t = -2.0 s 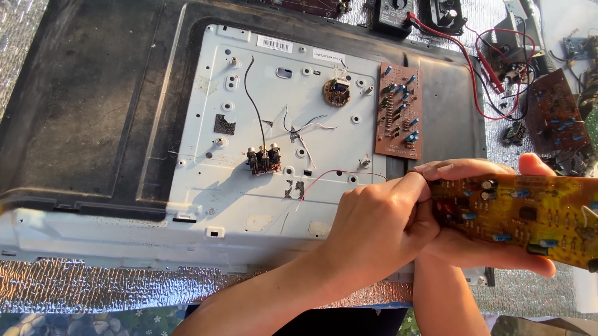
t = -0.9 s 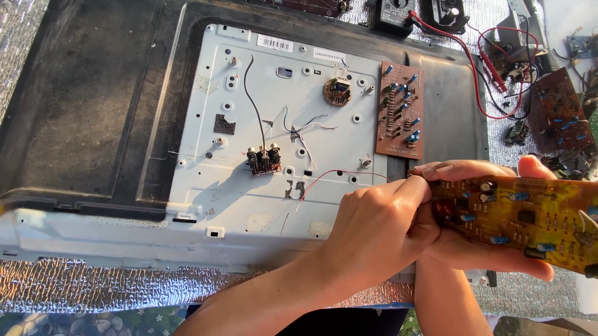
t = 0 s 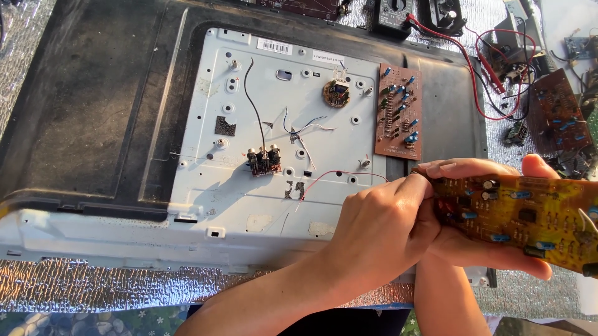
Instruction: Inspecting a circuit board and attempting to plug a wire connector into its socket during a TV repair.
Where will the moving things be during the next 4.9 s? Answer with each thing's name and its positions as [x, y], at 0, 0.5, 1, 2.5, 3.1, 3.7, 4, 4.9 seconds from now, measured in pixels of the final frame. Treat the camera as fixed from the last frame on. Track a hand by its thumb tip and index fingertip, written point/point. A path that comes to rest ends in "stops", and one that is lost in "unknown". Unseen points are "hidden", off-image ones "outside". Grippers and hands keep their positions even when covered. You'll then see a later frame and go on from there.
long yellow-brown circuit board: [539, 217] [545, 215] [533, 216] [541, 223] [545, 226] [552, 227] [555, 221] [586, 207]
left hand: [423, 207]/[418, 202] [433, 203]/[429, 201] [423, 200]/[414, 210] [429, 191]/[423, 202] [428, 193]/[426, 194] [422, 192]/[425, 191] [427, 201]/[424, 194] [392, 166]/[413, 161]
right hand: [541, 273]/[533, 162] [544, 273]/[545, 162] [533, 275]/[530, 163] [536, 283]/[541, 171] [544, 286]/[546, 171] [554, 298]/[567, 177] [571, 290]/[584, 174] outside/[595, 157]

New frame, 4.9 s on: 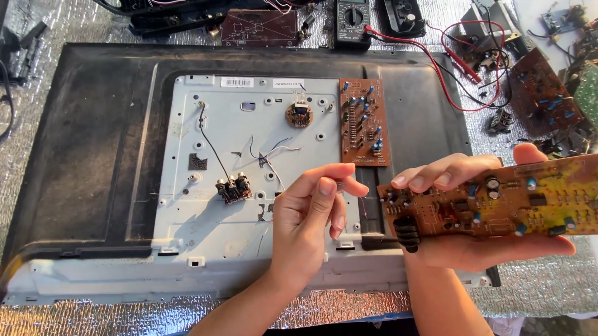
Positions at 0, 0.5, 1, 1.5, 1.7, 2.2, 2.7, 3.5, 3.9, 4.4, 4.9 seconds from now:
long yellow-brown circuit board: [519, 198] [504, 201] [473, 211] [507, 159] [499, 151] [487, 139] [499, 140] [499, 154] [503, 147] [505, 149] [511, 153]
left hand: [327, 182]/[353, 174] [365, 217]/[358, 213] [68, 197]/outside [404, 208]/[401, 189] [374, 208]/[392, 196] [415, 283]/[400, 220] [430, 289]/[414, 220] [424, 287]/[398, 226] [425, 280]/[403, 219] [424, 279]/[408, 215] [426, 274]/[406, 214]
right hand: [557, 255]/[521, 146] [548, 256]/[517, 150] [399, 238]/[497, 166] [542, 215]/[446, 136] [544, 210]/[435, 130] [550, 222]/[418, 132] [553, 230]/[425, 133] [528, 260]/[416, 146] [533, 256]/[421, 140] [530, 258]/[427, 140] [531, 259]/[435, 141]

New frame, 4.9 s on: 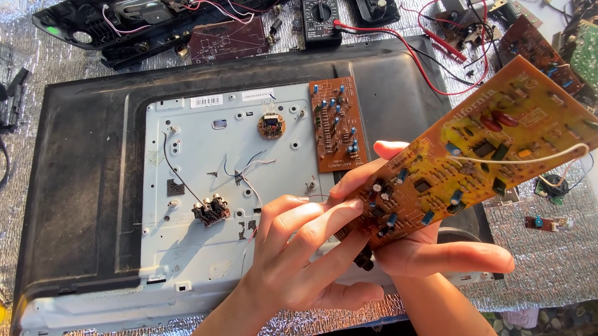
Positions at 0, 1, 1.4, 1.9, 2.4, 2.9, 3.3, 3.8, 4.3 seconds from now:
long yellow-brown circuit board: [460, 158] [465, 168] [465, 164] [472, 212] [478, 232] [382, 142] [355, 146] [345, 147] [352, 143]
left hand: [378, 298]/[364, 230] [375, 293]/[353, 228] [378, 273]/[355, 226] [356, 234]/[357, 229] [364, 234]/[350, 231] [320, 219]/[334, 224] [324, 220]/[329, 226] [322, 223]/[325, 228] [325, 221]/[333, 221]
right hand: [488, 274]/[384, 150] [481, 290]/[395, 149] [484, 275]/[403, 147] [475, 316]/[426, 161] [482, 319]/[458, 174] [460, 202]/[323, 134] [434, 202]/[314, 142] [414, 205]/[311, 144] [424, 198]/[315, 139]

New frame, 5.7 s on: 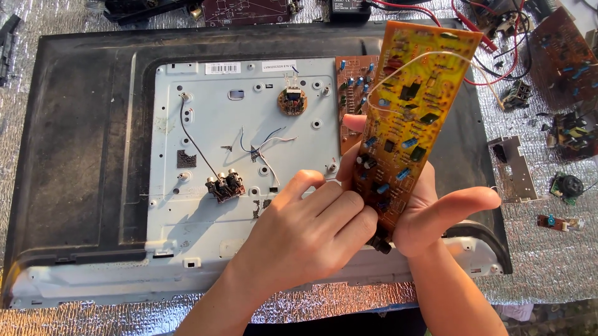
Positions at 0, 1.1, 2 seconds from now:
left hand: [357, 199]/[352, 225] [353, 189]/[346, 217] [369, 194]/[343, 218]

